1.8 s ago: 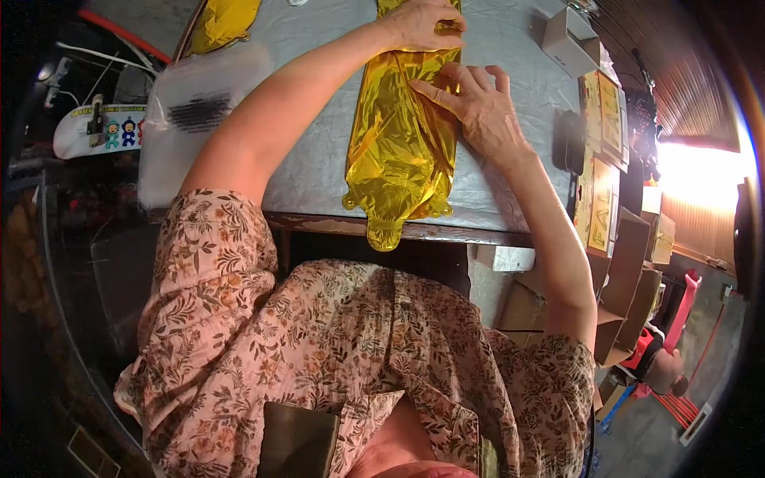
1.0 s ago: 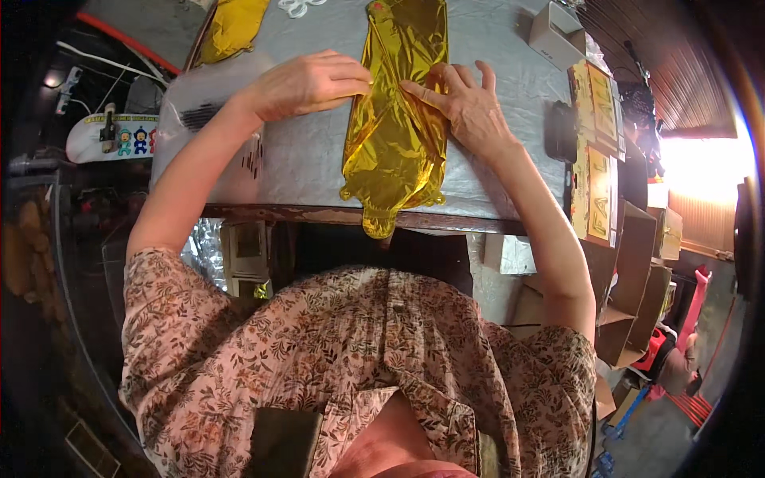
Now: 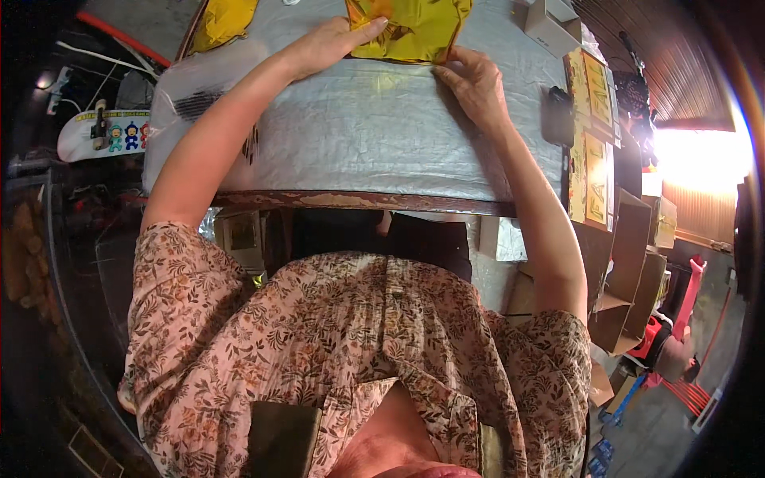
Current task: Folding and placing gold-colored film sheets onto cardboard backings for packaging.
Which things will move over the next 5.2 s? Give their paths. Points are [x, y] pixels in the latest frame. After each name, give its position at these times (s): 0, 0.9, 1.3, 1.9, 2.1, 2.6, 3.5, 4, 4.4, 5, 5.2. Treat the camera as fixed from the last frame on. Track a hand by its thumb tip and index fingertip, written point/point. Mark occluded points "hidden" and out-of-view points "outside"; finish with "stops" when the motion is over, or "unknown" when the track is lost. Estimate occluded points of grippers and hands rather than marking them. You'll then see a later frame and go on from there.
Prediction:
gold foil balloon sheet: [409, 26] [406, 26] [394, 24] [393, 26] [394, 25] [395, 23] [392, 22] [395, 24] [397, 26] [393, 35] [389, 34]
left hand: [387, 26]/[382, 33] [367, 50]/[349, 54] [358, 55]/[340, 60] [357, 54]/[341, 59] [360, 55]/[343, 60] [359, 57]/[343, 56] [382, 67]/[384, 22] unknown
right hand: [439, 67]/[439, 53] [434, 63]/[441, 60] [434, 60]/[441, 63] [430, 63]/[446, 60] [412, 45]/[440, 18] [392, 42]/[430, 17] [385, 17]/outside outside/[426, 7] [392, 22]/outside [377, 33]/[409, 6] [377, 40]/[400, 7]

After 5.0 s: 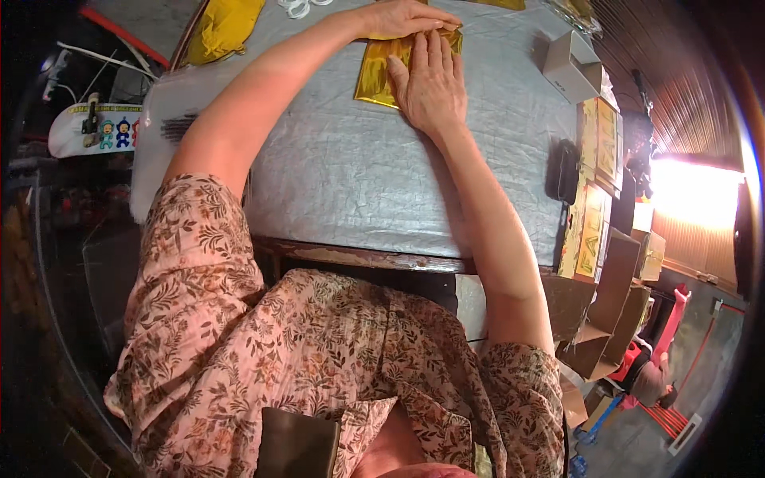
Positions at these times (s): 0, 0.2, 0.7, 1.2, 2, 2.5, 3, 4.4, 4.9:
gold foil balloon sheet: [404, 62] [400, 62] [409, 63] [410, 68] [413, 65] [419, 23] [423, 63] [450, 95] [425, 86]
left hand: [440, 24]/[456, 23] [441, 26]/[458, 25] [442, 49]/[457, 28] [438, 49]/[457, 30] [435, 50]/[463, 13] [435, 2]/outside [394, 47]/[380, 14] [440, 147]/[448, 115] [441, 158]/[450, 121]
right hand: [388, 60]/[425, 32] [386, 69]/[416, 33] [370, 128]/[360, 83] [456, 58]/[458, 49] [451, 47]/[462, 50] [466, 16]/[466, 21] [472, 49]/[475, 51] [476, 83]/[479, 91] [462, 79]/[469, 77]

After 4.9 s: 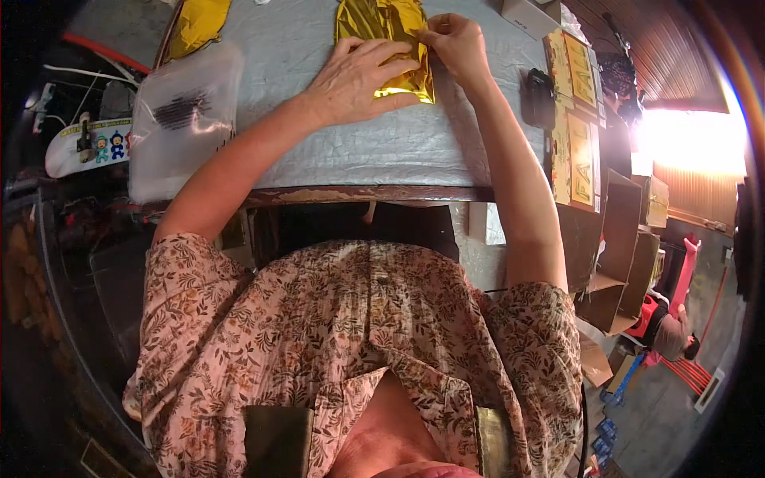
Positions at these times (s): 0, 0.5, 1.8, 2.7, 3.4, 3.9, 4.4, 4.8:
gold foil balloon sheet: [385, 42] [378, 59] [385, 50] [389, 52] [372, 40] [381, 113] stops
left hand: [409, 100]/[412, 66] [411, 49]/[421, 37] [377, 97]/[382, 51] [378, 103]/[386, 60] [332, 42]/outside [360, 71]/[397, 56] [368, 80]/[395, 68] [371, 82]/[390, 67]
right hand: [420, 31]/[428, 30] [389, 130]/[413, 81] [384, 140]/[414, 86] [414, 31]/[426, 39] [440, 54]/[430, 36] [438, 120]/[423, 108] [447, 123]/[433, 106] [442, 110]/[421, 88]

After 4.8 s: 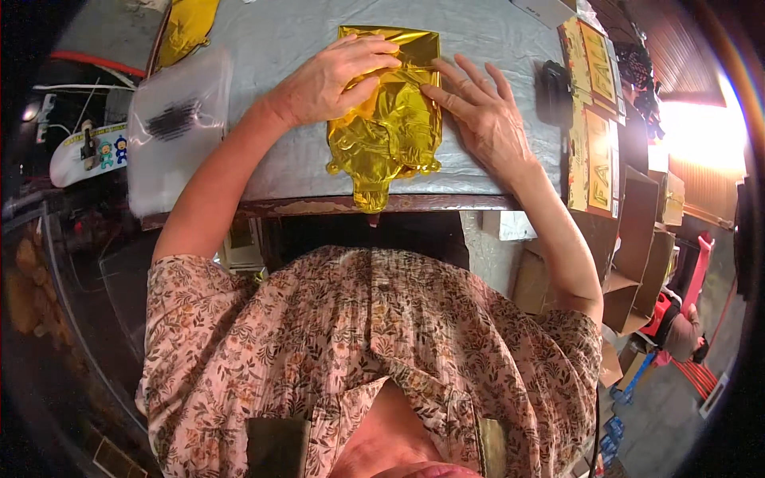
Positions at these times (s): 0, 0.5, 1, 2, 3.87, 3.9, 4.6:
left hand: [373, 78]/[393, 61] [383, 76]/[413, 53] [389, 79]/[421, 63] [417, 60]/[438, 55] [406, 56]/[420, 60] [405, 55]/[419, 58] [309, 114]/[319, 102]
right hand: [452, 107]/[428, 83] [453, 105]/[432, 86] [453, 105]/[434, 86] [458, 97]/[433, 73] [463, 116]/[439, 100] stops

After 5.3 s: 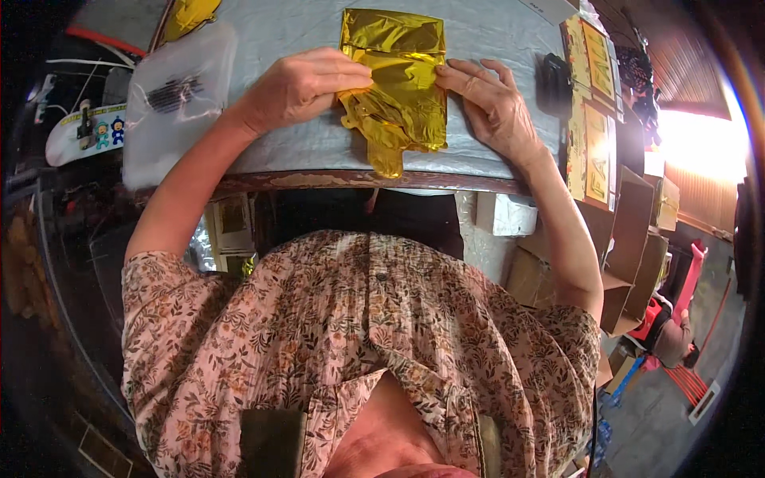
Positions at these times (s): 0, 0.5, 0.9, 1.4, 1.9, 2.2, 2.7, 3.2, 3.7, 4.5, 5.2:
gold foil balloon sheet: [394, 84] [393, 68] [393, 86] [390, 53] [395, 54] [393, 54] [391, 55] [387, 47] [393, 48] [397, 57] [394, 55]
left hand: [334, 88]/[366, 81] [334, 93]/[364, 76] [339, 94]/[356, 77] [342, 95]/[340, 84] [357, 79]/[332, 85] [353, 80]/[324, 87] [352, 81]/[323, 86] [348, 77]/[325, 87] [382, 78]/[387, 36] [383, 84]/[388, 34] [387, 87]/outside
right hand: [466, 96]/[442, 79] [459, 102]/[445, 83] [462, 105]/[446, 89] [450, 98]/[450, 88] [444, 94]/[452, 96] [441, 88]/[450, 92] [419, 90]/[443, 46] [378, 124]/[385, 60] [374, 125]/[386, 66] [431, 106]/[466, 53] [416, 92]/[423, 47]

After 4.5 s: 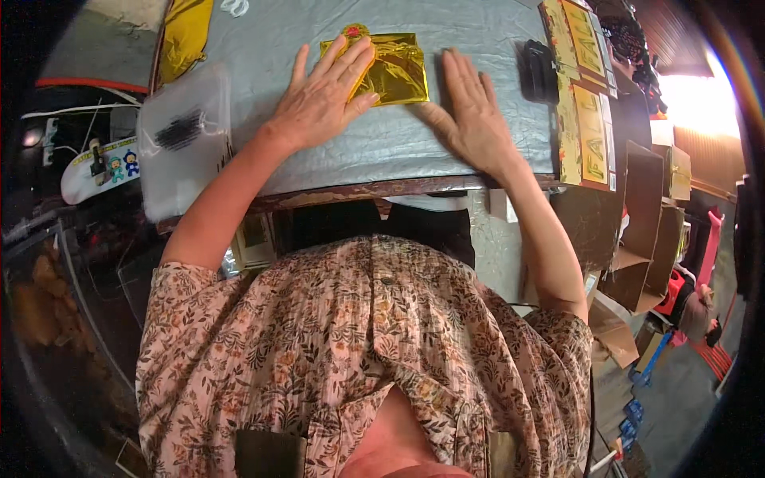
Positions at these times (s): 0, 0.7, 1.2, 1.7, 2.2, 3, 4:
gold foil balloon sheet: [380, 69] [374, 71] [375, 100] [373, 98] [375, 90] stops
left hand: [371, 98]/[368, 49] [373, 102]/[344, 23] [370, 151]/[383, 131] [411, 165]/[399, 130] [404, 134]/[388, 138] [382, 124]/[357, 135] [380, 156]/[369, 142]
right hand: [417, 114]/[444, 56] [401, 102]/[403, 57] [427, 122]/[408, 102] [421, 121]/[412, 107] [426, 120]/[426, 105] [421, 111]/[426, 102] [421, 132]/[406, 116]

